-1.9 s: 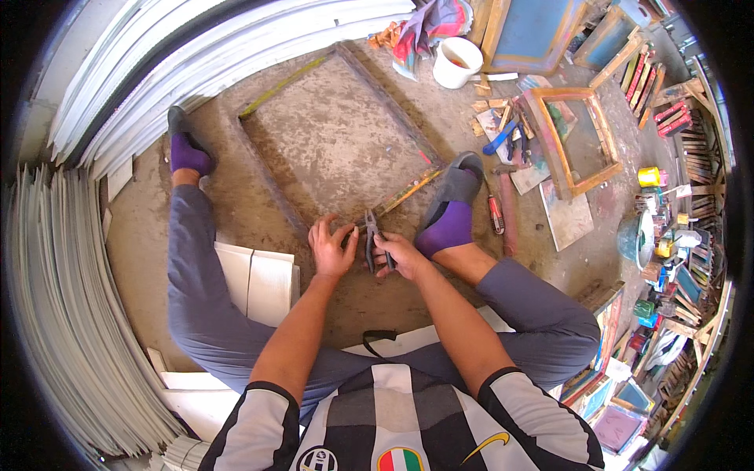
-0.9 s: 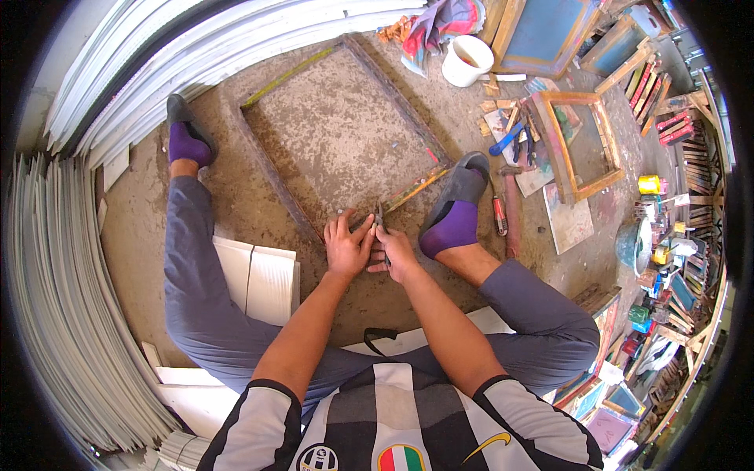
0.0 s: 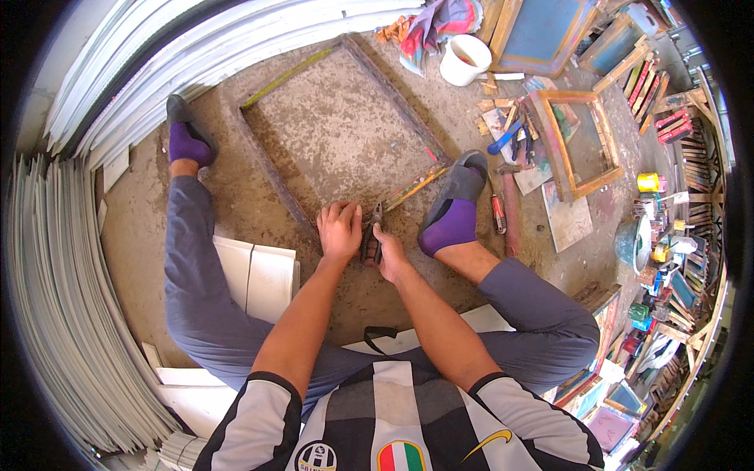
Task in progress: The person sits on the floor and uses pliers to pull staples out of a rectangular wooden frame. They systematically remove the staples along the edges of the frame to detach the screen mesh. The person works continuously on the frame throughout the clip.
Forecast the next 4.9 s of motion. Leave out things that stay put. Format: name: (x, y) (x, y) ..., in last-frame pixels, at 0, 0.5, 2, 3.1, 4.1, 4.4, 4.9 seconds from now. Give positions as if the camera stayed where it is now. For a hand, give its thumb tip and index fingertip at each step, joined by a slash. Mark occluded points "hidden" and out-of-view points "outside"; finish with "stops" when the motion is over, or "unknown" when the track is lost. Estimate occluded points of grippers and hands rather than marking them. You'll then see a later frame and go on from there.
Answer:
black-handled pliers: (375, 226) (376, 229) (378, 225) (371, 234) (388, 235) stops
left hand: (358, 211)/(355, 203) (351, 210)/(348, 190) (356, 214)/(351, 213) (359, 216)/(352, 216) (368, 240)/(366, 215) (371, 236)/(368, 221) (366, 209)/(362, 209)
right hand: (374, 223)/(365, 235) (375, 227)/(368, 238) (362, 228)/(360, 231) (370, 221)/(367, 231) (388, 236)/(374, 239) (391, 236)/(378, 239) (389, 238)/(382, 243)

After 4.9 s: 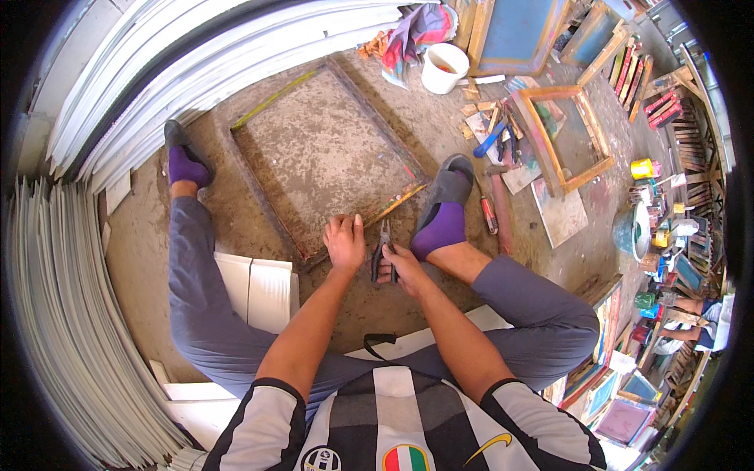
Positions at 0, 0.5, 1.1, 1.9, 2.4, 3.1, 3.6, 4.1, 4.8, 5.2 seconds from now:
black-handled pliers: (385, 243) (371, 252) (364, 245) (365, 238) (366, 238) (367, 240) (374, 237) (371, 235) (373, 237) (391, 224)
left hand: (359, 219)/(356, 219) (338, 204)/(355, 219) (331, 206)/(353, 220) (334, 208)/(350, 222) (346, 213)/(353, 224) (349, 217)/(347, 224) (347, 223)/(341, 226) stops
right hand: (384, 245)/(377, 252) (371, 252)/(364, 257) (366, 244)/(353, 244) (365, 234)/(358, 238) (365, 235)/(359, 238) (370, 238)/(358, 247) (374, 237)/(359, 239) (375, 232)/(359, 237) (370, 231)/(362, 242) (386, 224)/(377, 229)

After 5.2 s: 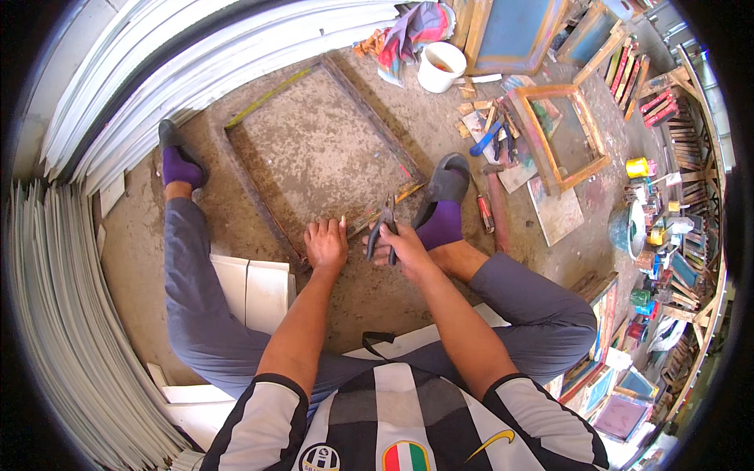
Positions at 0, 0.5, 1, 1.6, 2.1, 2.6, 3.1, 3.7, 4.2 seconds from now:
black-handled pliers: (386, 224) (370, 237) (367, 242) (365, 239) (371, 238) (372, 232) (365, 234) (365, 229) (377, 245)
right hand: (382, 224)/(373, 229) (370, 237)/(359, 243) (369, 242)/(362, 249) (366, 236)/(359, 245) (370, 235)/(374, 242) (370, 226)/(371, 241) (364, 227)/(356, 242) (365, 210)/(355, 226) (375, 245)/(370, 250)

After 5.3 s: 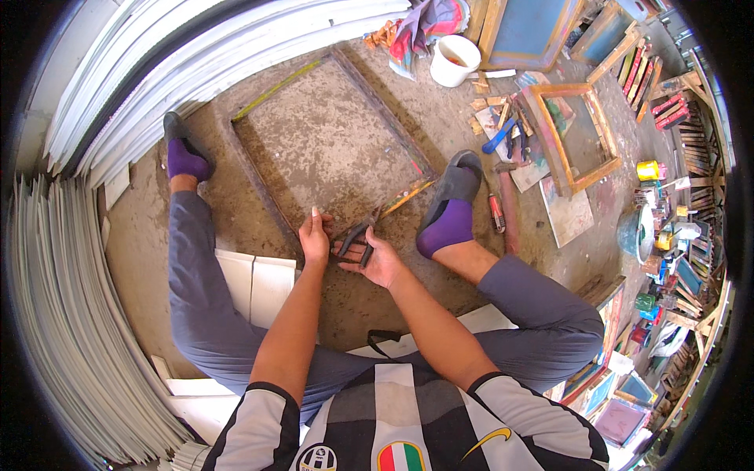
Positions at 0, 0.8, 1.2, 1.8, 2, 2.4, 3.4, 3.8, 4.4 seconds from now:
black-handled pliers: (364, 232) (365, 234) (371, 234) (403, 242) (403, 238) (395, 237) (388, 240) (381, 230) (376, 229)
left hand: (314, 207)/(330, 218) (318, 209)/(332, 219) (337, 212)/(341, 222) (375, 237)/(375, 210) (376, 239)/(377, 210) (374, 242)/(378, 213) (373, 247)/(375, 227) (359, 232)/(353, 218) (365, 232)/(365, 217)
right hand: (371, 225)/(349, 236) (367, 227)/(353, 239) (371, 223)/(364, 242) (404, 236)/(396, 247) (400, 235)/(393, 245) (393, 239)/(390, 247) (388, 244)/(386, 251) (379, 233)/(377, 244) (377, 226)/(367, 235)

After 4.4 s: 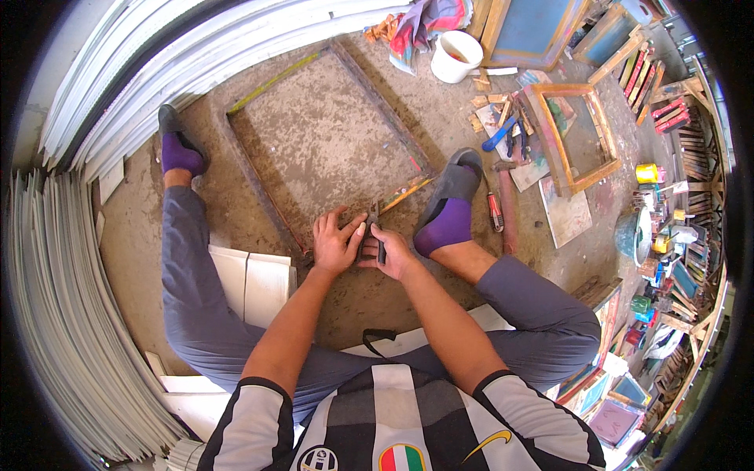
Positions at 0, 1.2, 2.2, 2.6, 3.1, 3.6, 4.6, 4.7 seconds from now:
black-handled pliers: (372, 226) (375, 218) (384, 238) (375, 231) (380, 228) stops
left hand: (361, 229)/(362, 214) (349, 206)/(343, 195) (362, 236)/(360, 224) (344, 227)/(340, 219) (347, 228)/(343, 219) (357, 226)/(352, 216) (350, 218)/(343, 213) (348, 214)/(339, 212)
right hand: (373, 223)/(362, 232) (377, 203)/(364, 219) (388, 237)/(380, 242) (378, 229)/(368, 234) (383, 225)/(374, 233) (383, 226)/(375, 236) stops

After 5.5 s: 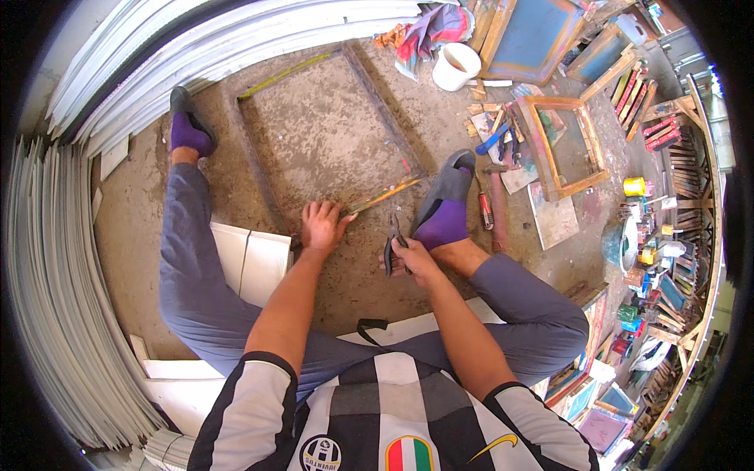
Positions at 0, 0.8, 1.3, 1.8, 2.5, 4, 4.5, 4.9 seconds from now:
black-handled pliers: (395, 239) (379, 235) (376, 229) (385, 223) (373, 235) (384, 217) stops
left hand: (351, 217)/(343, 205) (357, 236)/(356, 212) (350, 218)/(345, 203) (363, 213)/(359, 200) (359, 174)/(343, 195) (352, 223)/(352, 206) stops
right hand: (392, 239)/(387, 246) (376, 238)/(373, 245) (377, 230)/(373, 235) (386, 225)/(380, 229) (370, 239)/(371, 242) (387, 211)/(389, 221) stops

